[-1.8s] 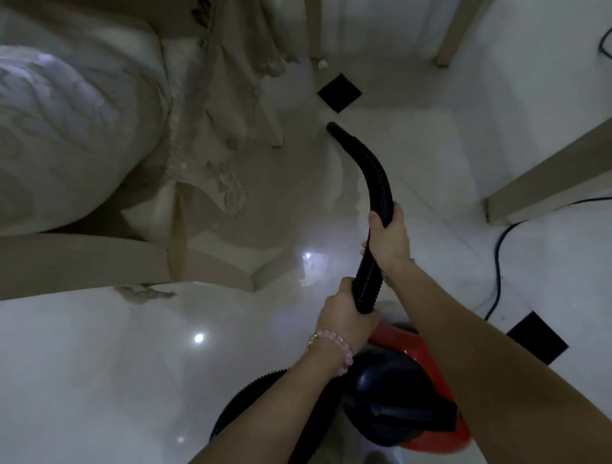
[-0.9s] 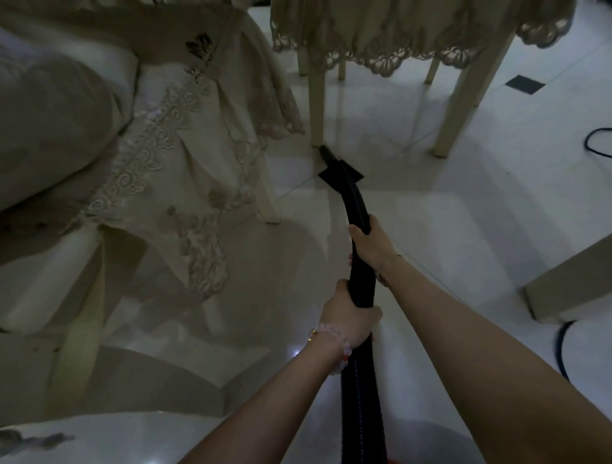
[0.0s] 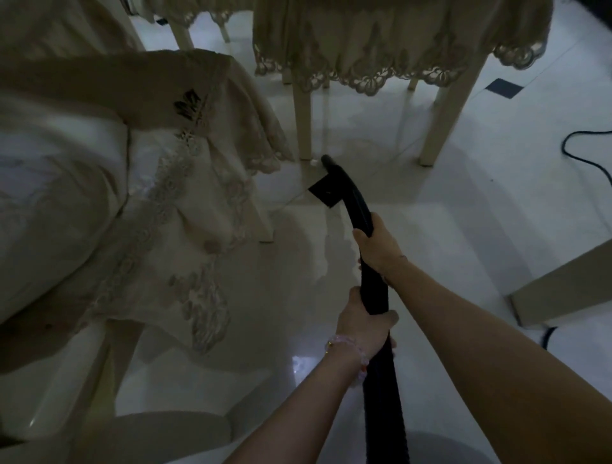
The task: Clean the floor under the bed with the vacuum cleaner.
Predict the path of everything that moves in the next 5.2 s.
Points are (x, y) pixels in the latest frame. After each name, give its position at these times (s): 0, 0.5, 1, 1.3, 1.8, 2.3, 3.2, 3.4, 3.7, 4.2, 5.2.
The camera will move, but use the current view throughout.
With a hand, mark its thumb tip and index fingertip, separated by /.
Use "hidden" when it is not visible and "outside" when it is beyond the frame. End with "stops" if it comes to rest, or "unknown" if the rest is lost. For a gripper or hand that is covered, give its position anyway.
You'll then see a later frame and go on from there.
black ribbed vacuum hose: (374, 290) (381, 309) (378, 319) (366, 305) (353, 302) (376, 319) (361, 319) (379, 345) (394, 365) (357, 308) (406, 422)
left hand: (393, 314)/(382, 298) (414, 335)/(395, 321) (411, 338)/(391, 320) (393, 323)/(377, 306) (384, 316)/(367, 305) (409, 341)/(393, 324) (395, 337)/(374, 320) (414, 368)/(392, 347) (431, 395)/(403, 370) (385, 324)/(367, 304) outside/(423, 438)
right hand: (355, 227)/(359, 217) (344, 243)/(347, 226) (341, 227)/(356, 198) (338, 216)/(355, 187) (324, 234)/(340, 212) (345, 249)/(357, 229) (328, 247)/(340, 224) (341, 263)/(355, 240) (353, 261)/(370, 231) (325, 218)/(340, 186) (370, 317)/(385, 291)

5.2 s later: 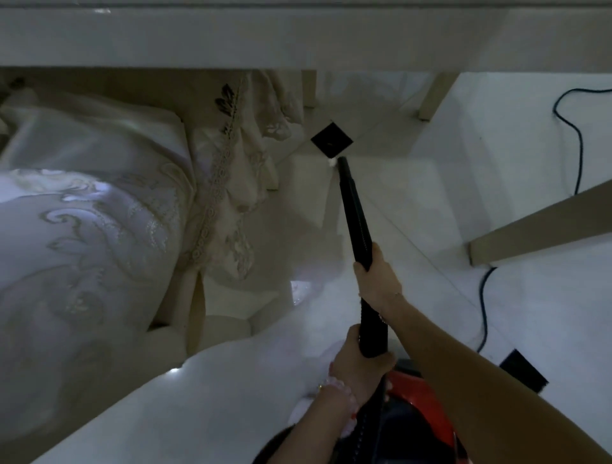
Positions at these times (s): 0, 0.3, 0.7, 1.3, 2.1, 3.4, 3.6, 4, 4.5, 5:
black ribbed vacuum hose: (373, 325) (390, 388) (384, 338) (384, 307) (387, 301) (415, 361) (435, 370) (443, 394) (402, 417) (483, 441)
left hand: (393, 355)/(382, 333) (415, 437)/(398, 394) (412, 373)/(392, 339) (409, 336)/(387, 301) (409, 323)/(388, 294) (440, 394)/(411, 346) (456, 404)/(430, 354) (465, 435)/(436, 376) (426, 458)/(389, 402) outside/(473, 423)
right hand: (357, 262)/(370, 243) (373, 308)/(379, 290) (362, 258)/(377, 236) (359, 235)/(369, 216) (358, 231)/(365, 212) (387, 275)/(392, 259) (416, 281)/(420, 268) (413, 300)/(412, 286) (373, 316)/(374, 298) (487, 348)/(492, 338)

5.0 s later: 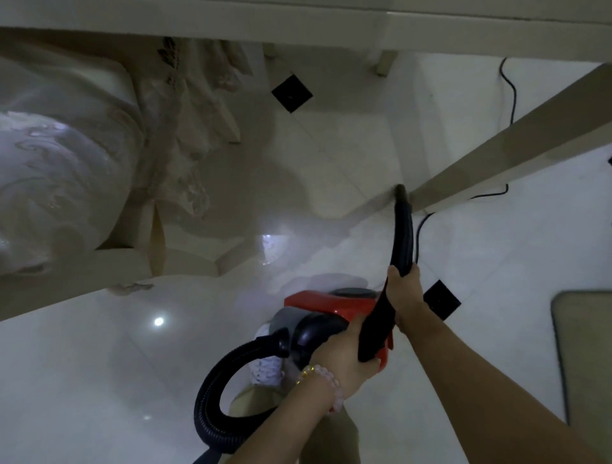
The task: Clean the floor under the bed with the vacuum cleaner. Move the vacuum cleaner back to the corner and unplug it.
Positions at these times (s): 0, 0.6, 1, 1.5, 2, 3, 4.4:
red and black vacuum cleaner: (325, 325) (325, 325) (325, 325) (325, 325) (343, 331) (373, 348) outside
black ribbed vacuum hose: (378, 325) (377, 383) (408, 459) outside outside outside hidden
left hand: (379, 351)/(370, 312) (373, 418)/(371, 370) outside/(411, 436) outside (382, 371)/(398, 341) (423, 384)/(409, 369) unknown
right hand: (392, 266)/(401, 261) (401, 317)/(397, 311) (460, 398)/(462, 385) (485, 452)/(479, 439) (435, 423)/(431, 411) outside unknown

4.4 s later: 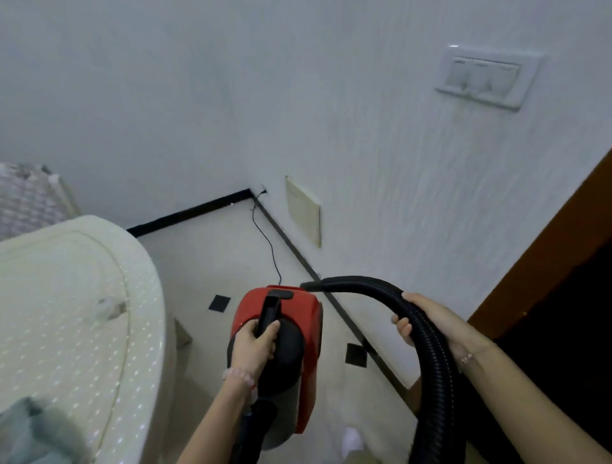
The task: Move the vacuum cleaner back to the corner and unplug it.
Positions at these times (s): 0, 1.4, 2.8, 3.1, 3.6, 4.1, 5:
red and black vacuum cleaner: (277, 349) (192, 170) (215, 195) (224, 203) (234, 203) stops
black ribbed vacuum hose: (435, 364) (256, 144) (235, 169) (236, 181) (238, 187) (238, 189) (234, 197)
left hand: (277, 323)/(276, 332) (184, 137)/(184, 138) (212, 176)/(211, 179) (223, 186)/(223, 189) (228, 189)/(228, 191) (226, 190)/(226, 192) (222, 189)/(223, 189)
right hand: (397, 297)/(390, 316) (234, 117)/(231, 121) (233, 155)/(231, 157) (238, 166)/(236, 167) (241, 170)/(241, 173) (241, 171)/(242, 174) (242, 177)/(244, 180)

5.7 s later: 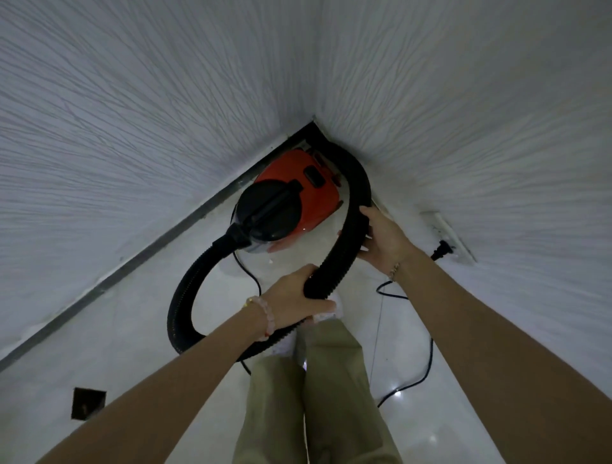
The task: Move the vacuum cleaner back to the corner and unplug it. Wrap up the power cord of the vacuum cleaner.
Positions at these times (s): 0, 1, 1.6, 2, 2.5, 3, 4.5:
black ribbed vacuum hose: (327, 276) (317, 283) (312, 280) (311, 283) (310, 302) (260, 265) (260, 265)
black power cord: (429, 364) (401, 446) (430, 425) outside outside outside (270, 354)
left hand: (337, 303)/(328, 281) (336, 316)/(334, 283) (334, 314)/(333, 288) (312, 338)/(312, 302) (271, 387)/(290, 356) (263, 416)/(264, 415) (307, 300)/(305, 309)
right hand: (356, 207)/(349, 207) (422, 264)/(409, 267) (356, 334)/(350, 331) (373, 369)/(362, 358) (335, 463)/(328, 449) (262, 439)/(259, 434) (308, 341)/(310, 323)

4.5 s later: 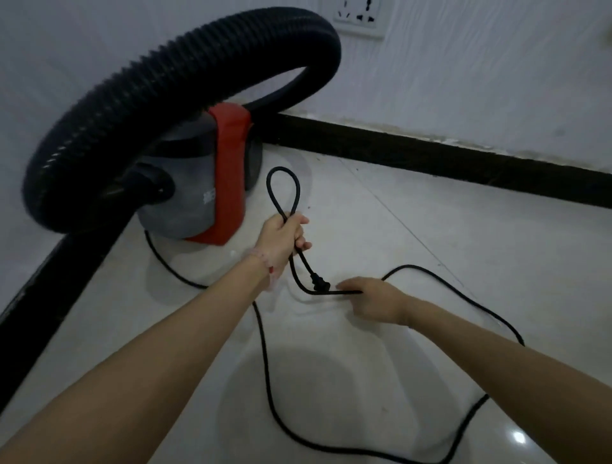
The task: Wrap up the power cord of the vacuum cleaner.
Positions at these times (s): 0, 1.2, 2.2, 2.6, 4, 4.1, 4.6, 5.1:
black power cord: (311, 290) (268, 278) (266, 260) (236, 257) (93, 393) (101, 396) (46, 403) (96, 421)
left hand: (301, 214)/(307, 222) (292, 249)/(297, 256) (271, 225)/(273, 235) (222, 212)/(216, 227) (116, 355)/(121, 348) (114, 366)/(132, 356) (21, 350)/(21, 371) (91, 371)/(93, 380)
right hand: (357, 303)/(339, 285) (356, 246)/(346, 251) (286, 265)/(276, 258) (291, 355)/(276, 362) (173, 327)/(159, 355) (145, 342)/(146, 378) (175, 402)/(172, 417) (203, 345)/(198, 341)

